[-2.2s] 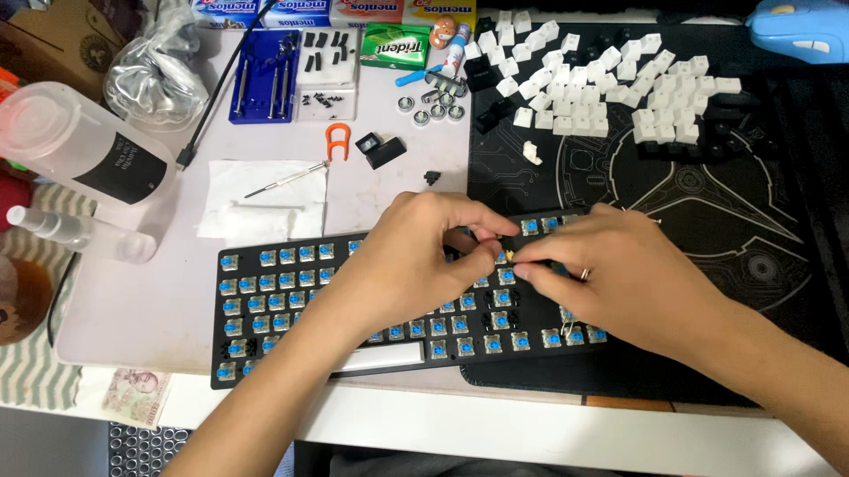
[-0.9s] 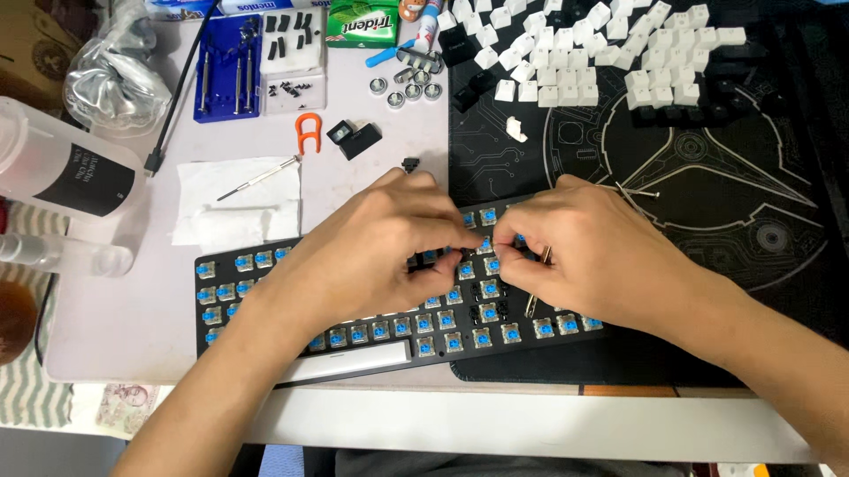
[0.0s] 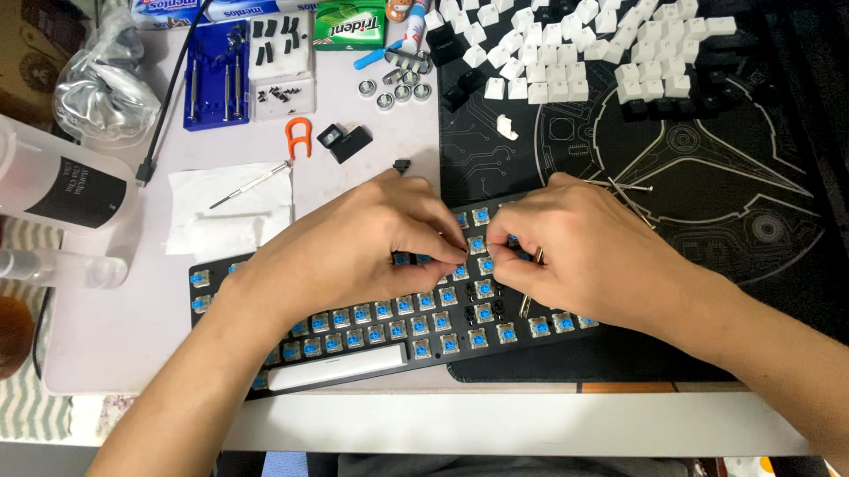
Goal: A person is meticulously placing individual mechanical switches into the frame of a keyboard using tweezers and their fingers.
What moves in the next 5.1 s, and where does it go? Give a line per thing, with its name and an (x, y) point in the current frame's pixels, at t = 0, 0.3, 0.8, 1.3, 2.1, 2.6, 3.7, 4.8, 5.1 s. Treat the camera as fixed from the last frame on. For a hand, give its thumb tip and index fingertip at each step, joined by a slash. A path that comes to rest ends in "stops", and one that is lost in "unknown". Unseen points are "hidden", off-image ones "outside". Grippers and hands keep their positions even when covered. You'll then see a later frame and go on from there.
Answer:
left hand: (455, 274)/(466, 269) (458, 274)/(462, 267) (453, 270)/(460, 258) (449, 255)/(453, 256) (461, 257)/(463, 253) (456, 253)/(455, 256) (465, 256)/(458, 259) (458, 258)/(458, 259) (455, 252)/(459, 254)

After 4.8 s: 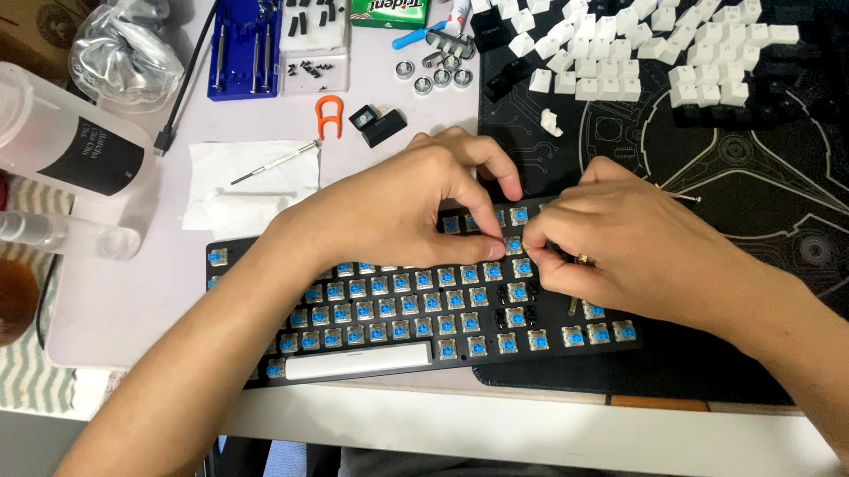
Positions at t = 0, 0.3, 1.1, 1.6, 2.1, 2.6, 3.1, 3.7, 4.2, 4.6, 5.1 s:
left hand: (501, 259)/(500, 260) (497, 252)/(502, 255) (488, 240)/(506, 245) (494, 245)/(501, 246) (494, 236)/(504, 239) (445, 248)/(456, 244) (412, 316)/(420, 296) (533, 385)/(496, 352) (492, 294)/(473, 285) (522, 298)/(516, 229) (547, 303)/(543, 247)
right hand: (539, 254)/(552, 261) (540, 251)/(551, 259) (536, 253)/(550, 260) (542, 265)/(552, 263) (537, 253)/(568, 256) (538, 254)/(577, 257) (540, 256)/(572, 259) (539, 259)/(570, 260) (561, 252)/(583, 263) (561, 249)/(572, 260) (574, 262)/(545, 266)

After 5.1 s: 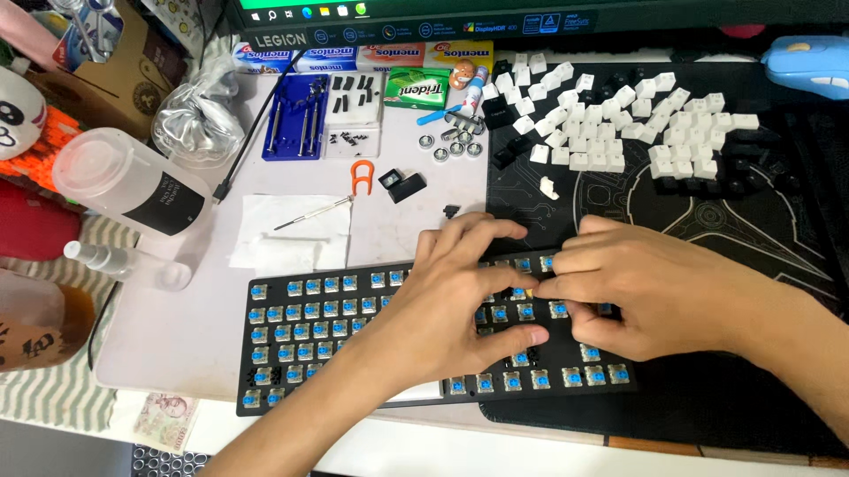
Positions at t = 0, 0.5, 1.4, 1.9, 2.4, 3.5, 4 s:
small silver precision screwdriver: hidden hidden (655, 259) (655, 259) (657, 269) (666, 299) (610, 282)
left hand: (543, 341)/(540, 293) (557, 342)/(534, 297) (517, 426)/(523, 301) (507, 407)/(522, 301) (506, 408)/(524, 306) (515, 425)/(519, 303) (522, 421)/(536, 296)
right hand: (567, 307)/(543, 310) (572, 309)/(537, 307) (673, 314)/(663, 290) (654, 281)/(665, 265) (662, 281)/(658, 268) (662, 306)/(666, 300) (593, 290)/(588, 284)

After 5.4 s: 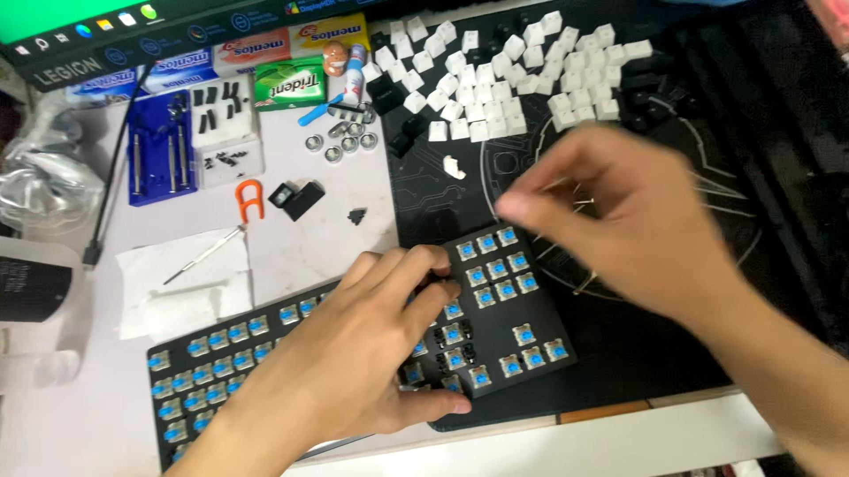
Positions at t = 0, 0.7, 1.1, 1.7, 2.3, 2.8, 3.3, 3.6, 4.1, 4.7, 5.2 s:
small silver precision screwdriver: (544, 209) (488, 221) (471, 250) (464, 277) (463, 269) (460, 277) (456, 280) (458, 276) (465, 279) stops
left hand: (469, 408)/(452, 291) (484, 412)/(454, 296) (481, 414)/(452, 306) (483, 410)/(455, 307) (480, 409)/(448, 300) (444, 360)/(435, 290) (429, 296)/(436, 286) (429, 294)/(432, 284) (423, 314)/(434, 306) (422, 316)/(432, 308) (418, 319)/(429, 317)
right hand: (506, 207)/(527, 199) (482, 238)/(459, 223) (458, 268)/(458, 260) (467, 283)/(456, 284) (458, 279)/(456, 276) (458, 288)/(451, 277) (457, 291)/(443, 281) (457, 290)/(443, 283) stops

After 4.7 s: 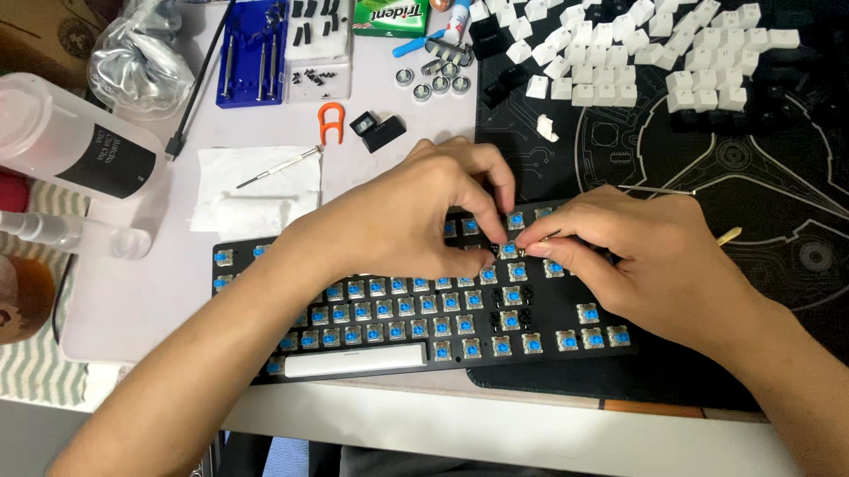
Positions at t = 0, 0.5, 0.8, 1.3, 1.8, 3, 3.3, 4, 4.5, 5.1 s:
left hand: (491, 266)/(503, 260) (486, 269)/(497, 269) (491, 269)/(507, 262) (498, 261)/(518, 254) (481, 312)/(509, 249) (471, 384)/(498, 232) (473, 384)/(507, 241) (471, 383)/(507, 238) (471, 385)/(503, 240) (472, 385)/(500, 237)

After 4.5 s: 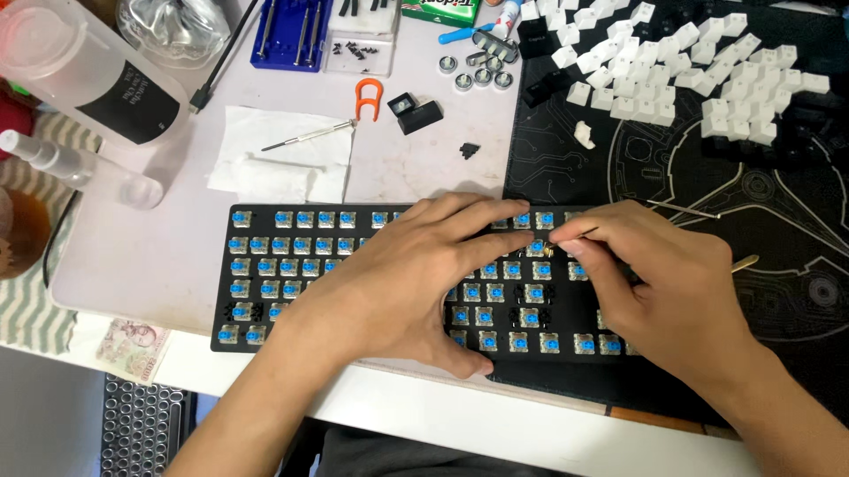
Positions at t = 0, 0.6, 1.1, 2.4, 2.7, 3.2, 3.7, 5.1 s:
small silver precision screwdriver: (584, 233) (582, 242) (583, 244) (580, 241) (580, 237) (667, 173) (634, 173) (634, 173)
right hand: (573, 239)/(562, 239) (577, 240)/(558, 242) (582, 239)/(560, 245) (588, 236)/(561, 245) (588, 237)/(561, 247) (647, 194)/(626, 188) (712, 294)/(692, 263) (592, 250)/(579, 246)

